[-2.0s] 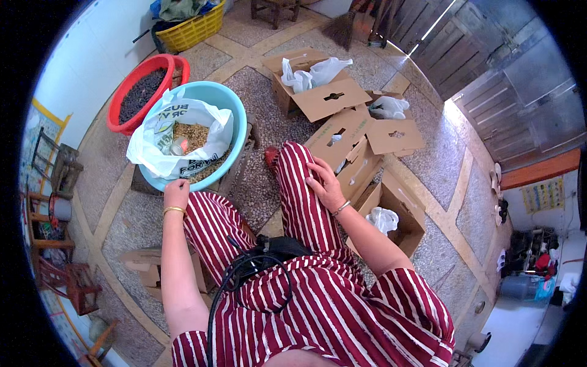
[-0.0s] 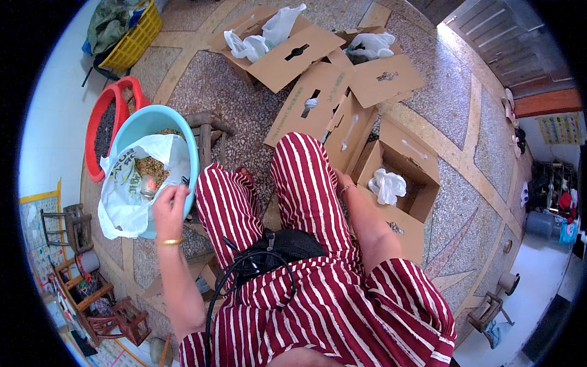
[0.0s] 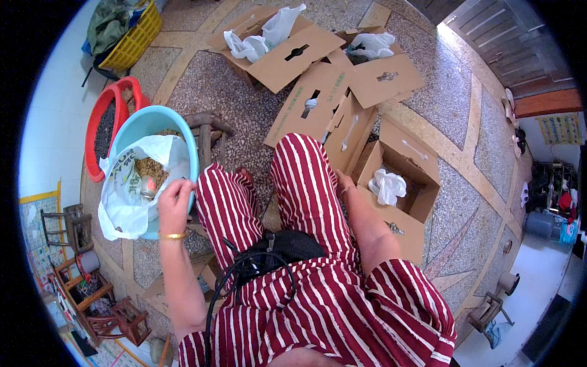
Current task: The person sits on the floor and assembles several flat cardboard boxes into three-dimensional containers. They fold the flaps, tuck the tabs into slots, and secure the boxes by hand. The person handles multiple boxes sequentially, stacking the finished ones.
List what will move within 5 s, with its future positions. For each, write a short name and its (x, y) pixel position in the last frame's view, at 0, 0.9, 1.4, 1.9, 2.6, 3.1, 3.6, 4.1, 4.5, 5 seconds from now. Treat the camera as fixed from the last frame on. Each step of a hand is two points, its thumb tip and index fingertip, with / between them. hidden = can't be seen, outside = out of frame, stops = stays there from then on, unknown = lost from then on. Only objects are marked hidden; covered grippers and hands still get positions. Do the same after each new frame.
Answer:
brown cardboard box with green print and white handle: (323, 117) (318, 121) (323, 116) (331, 116) (329, 116) (331, 106) (323, 104) (320, 110) (305, 112) (302, 112)
left hand: (189, 183)/(192, 187) (204, 142)/(211, 141) (209, 134)/(215, 132) (212, 144)/(218, 142) (245, 136)/(248, 135) (307, 140)/(300, 124) (310, 145)/(306, 123) (283, 124)/(283, 116) (264, 120)/(266, 113) (261, 119)/(260, 114)
right hand: (333, 169)/(329, 174) (328, 173)/(326, 176) (329, 170)/(330, 172) (341, 168)/(345, 164) (331, 166)/(350, 145) (328, 158)/(342, 137) (323, 158)/(336, 133) (327, 147)/(333, 121) (321, 125)/(316, 100) (308, 124)/(303, 105)

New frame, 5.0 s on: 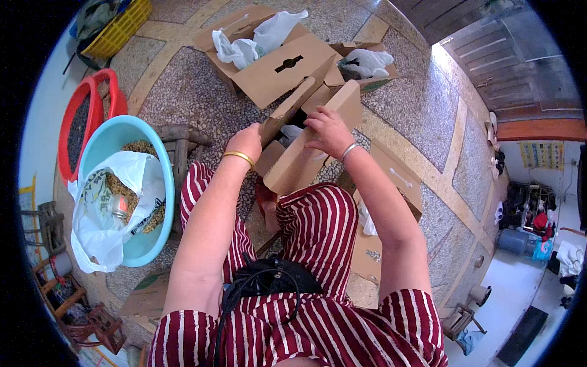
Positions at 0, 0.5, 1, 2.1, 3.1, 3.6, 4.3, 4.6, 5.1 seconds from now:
brown cardboard box with green print and white handle: (305, 135) (297, 131) (292, 133) (299, 131) (303, 124) (303, 127) (304, 132) stops
left hand: (258, 135)/(257, 129) (252, 139)/(253, 135) (247, 140)/(247, 136) (251, 142)/(249, 134) (287, 170)/(285, 150) (293, 182)/(297, 163) stops
right hand: (309, 147)/(306, 125) (332, 103)/(340, 86) (337, 97)/(345, 80) (296, 127)/(292, 119) (314, 132)/(307, 129) (325, 138)/(328, 138) (325, 147)/(327, 148) (325, 148)/(327, 152) (323, 147)/(325, 152)

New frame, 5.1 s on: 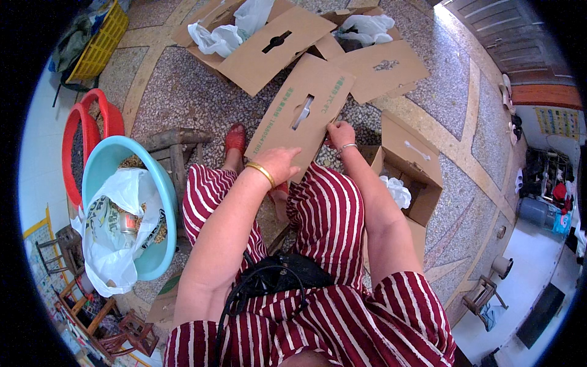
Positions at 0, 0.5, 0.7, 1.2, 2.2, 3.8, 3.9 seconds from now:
left hand: (299, 168)/(299, 148) (298, 167)/(299, 147) (295, 168)/(294, 149) (299, 166)/(299, 146) (293, 168)/(294, 148) (299, 143)/(296, 129) (296, 138)/(294, 123)
right hand: (330, 125)/(333, 130) (332, 125)/(333, 133) (330, 126)/(329, 134) (324, 114)/(327, 117) (313, 116)/(311, 115) (322, 129)/(325, 132) (321, 130)/(323, 134)

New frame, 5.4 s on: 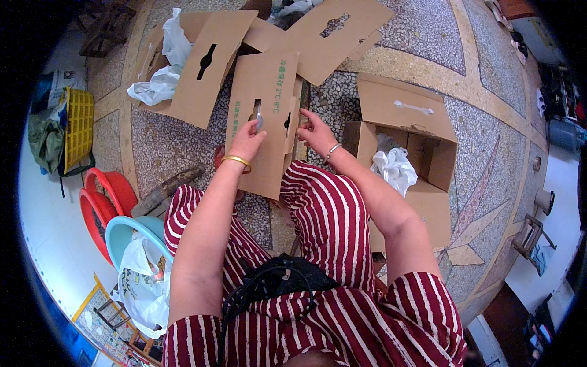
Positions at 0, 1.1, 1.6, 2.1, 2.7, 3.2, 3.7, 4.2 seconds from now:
left hand: (265, 132)/(256, 121) (274, 157)/(287, 132) (274, 159)/(285, 133) (277, 159)/(288, 134) (285, 155)/(291, 135) (291, 164)/(290, 148) (292, 168)/(294, 152) (292, 164)/(295, 151)
right hand: (296, 130)/(300, 114) (300, 123)/(302, 119) (293, 125)/(299, 122) (294, 124)/(301, 121) (298, 122)/(307, 115) (266, 130)/(261, 125) (260, 127)/(261, 124) (262, 116)/(266, 113)

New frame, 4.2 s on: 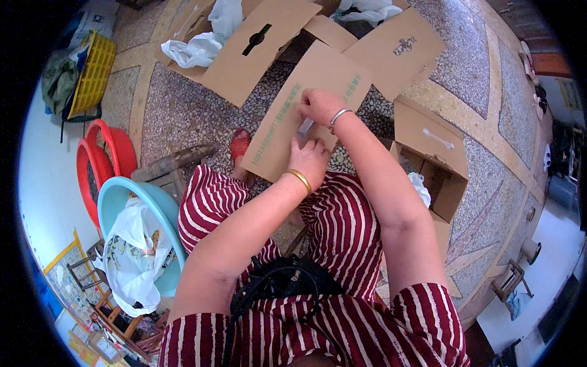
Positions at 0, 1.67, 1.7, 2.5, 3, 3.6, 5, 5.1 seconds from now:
brown cardboard box with green print and white handle: (308, 115) (298, 117) (298, 118) (249, 114) stops
brown cardboard box holding two white plastic bags: (231, 39) (231, 39) (231, 39) (231, 39) (232, 35) (233, 65) stops
left hand: (319, 165)/(323, 153) (324, 182)/(320, 169) (324, 182)/(320, 170) (303, 153)/(292, 149) (293, 127)/(289, 125) (283, 118)/(282, 110) (177, 108)/(179, 111) (177, 107)/(177, 108)
right hand: (301, 110)/(305, 107) (342, 76)/(340, 77) (350, 74)/(347, 75) (260, 80)/(265, 86) (232, 79)/(237, 85) (283, 94)/(285, 97) (296, 97)/(297, 92) (296, 97)/(297, 90)

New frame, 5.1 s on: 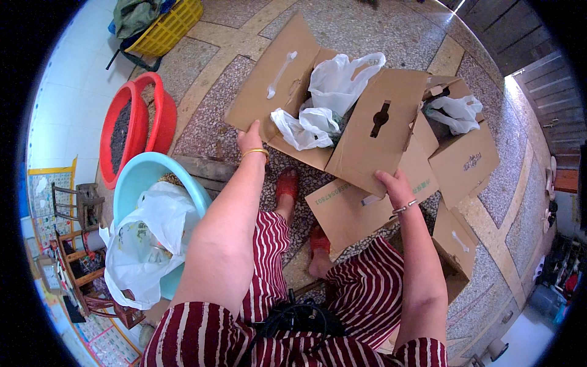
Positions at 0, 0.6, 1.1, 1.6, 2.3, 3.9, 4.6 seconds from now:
brown cardboard box holding two white plastic bags: (328, 110) (318, 105) (326, 102) (325, 100) (334, 110) (346, 112) (337, 109)
left hand: (257, 119)/(253, 118) (273, 120)/(267, 118) (301, 144)/(302, 115) (306, 155)/(316, 125) (317, 162)/(332, 144) (299, 142)/(300, 113) (308, 158)/(322, 129)
right hand: (378, 173)/(377, 165) (339, 156)/(364, 126) (335, 157)/(353, 126) (334, 159)/(354, 127) (363, 169)/(381, 141) (305, 131)/(302, 120) (376, 158)/(377, 142)

